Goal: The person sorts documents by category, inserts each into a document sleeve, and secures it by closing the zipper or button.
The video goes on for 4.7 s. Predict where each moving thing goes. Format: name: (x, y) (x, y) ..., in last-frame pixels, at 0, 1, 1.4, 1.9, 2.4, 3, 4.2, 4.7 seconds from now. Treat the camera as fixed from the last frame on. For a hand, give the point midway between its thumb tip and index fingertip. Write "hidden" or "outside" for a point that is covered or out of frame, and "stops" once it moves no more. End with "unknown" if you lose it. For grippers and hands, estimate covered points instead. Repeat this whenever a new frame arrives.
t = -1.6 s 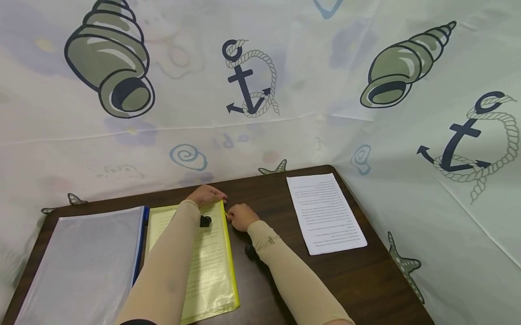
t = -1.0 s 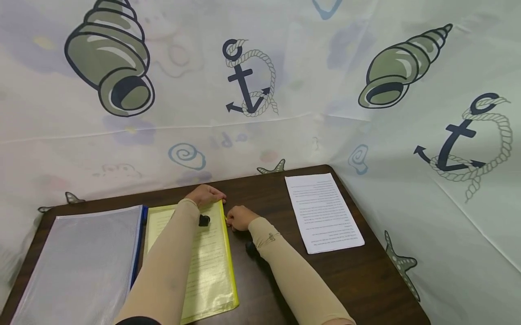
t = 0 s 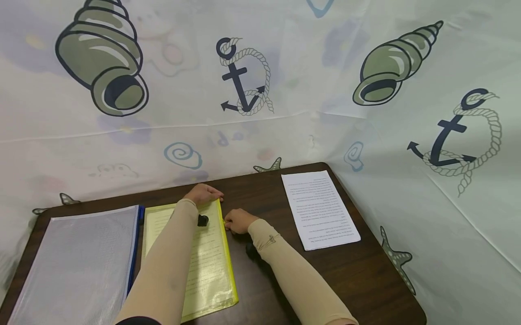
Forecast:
right hand: (220, 227) (223, 231) (222, 231) (224, 235) (223, 235) (225, 238) (227, 243) (228, 245)

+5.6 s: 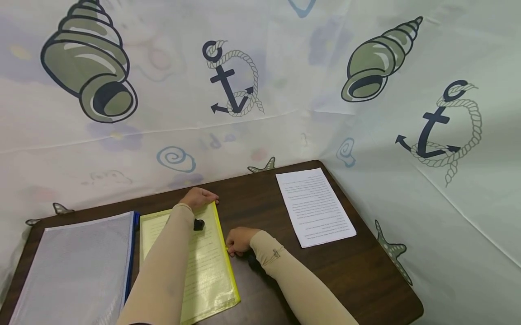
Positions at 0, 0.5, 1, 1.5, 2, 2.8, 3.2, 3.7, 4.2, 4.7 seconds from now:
right hand: (225, 253) (224, 253) (226, 258) (225, 259) (226, 259) (227, 263) (228, 263) (229, 268) (230, 268) (232, 271)

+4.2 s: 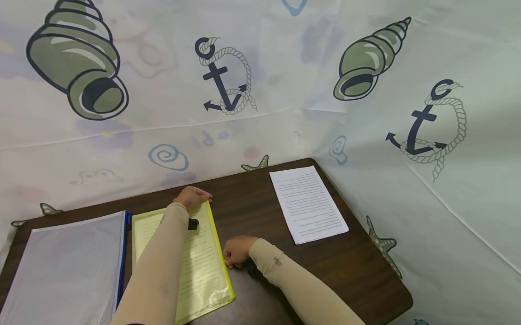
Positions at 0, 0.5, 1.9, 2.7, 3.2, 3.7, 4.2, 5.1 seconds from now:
right hand: (223, 266) (226, 269) (227, 274) (229, 278) (229, 280) (230, 281) (231, 283) (230, 287)

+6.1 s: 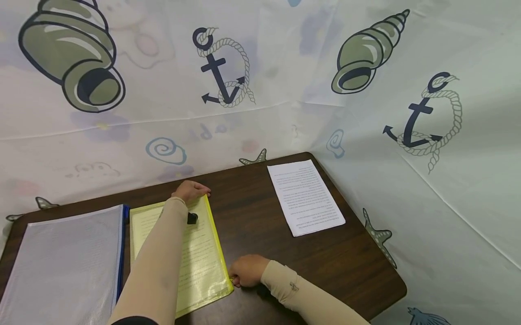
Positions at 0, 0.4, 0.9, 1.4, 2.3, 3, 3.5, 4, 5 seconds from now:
left hand: (202, 191) (202, 191) (203, 192) (203, 192) (203, 191) (202, 190) (201, 184) (147, 211) (107, 248)
right hand: (232, 282) (232, 283) (236, 288) (235, 289) (237, 294) (207, 279) (210, 279) stops

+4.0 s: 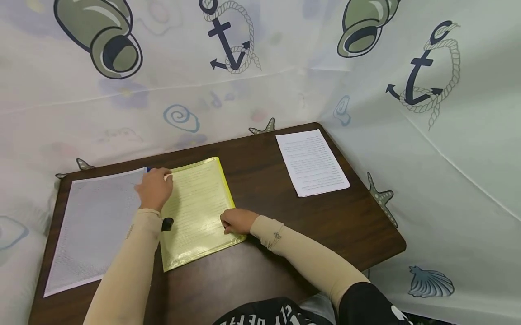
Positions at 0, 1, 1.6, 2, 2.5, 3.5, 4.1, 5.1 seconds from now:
stack of white printed pages: (311, 162) (311, 162) (311, 162) (309, 160) (309, 158) (301, 153) (295, 155) (281, 159)
left hand: (166, 174) (134, 204) (137, 205) (135, 203) (133, 202) stops
right hand: (221, 232) (222, 230) (242, 196) (317, 163) (326, 166) (315, 164) (309, 165) (296, 168)

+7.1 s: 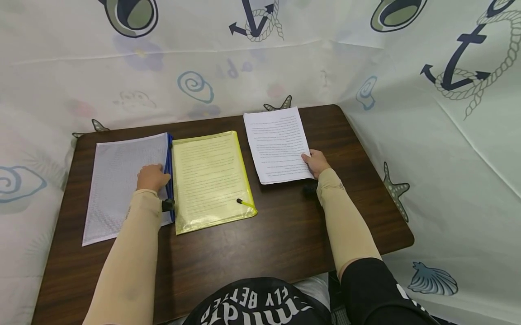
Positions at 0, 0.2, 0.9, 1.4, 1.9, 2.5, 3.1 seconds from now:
clear document sleeve with blue zipper: (129, 185) (129, 185) (137, 184) (137, 184) (141, 185) stops
stack of white printed pages: (278, 145) (278, 145) (265, 148) (265, 148) (259, 151) (258, 150) (253, 153)
left hand: (157, 170) (158, 170) (163, 170) (163, 169) (166, 169) stops
right hand: (295, 154) (295, 154) (282, 155) (283, 155) (278, 156) (276, 157) (273, 159)

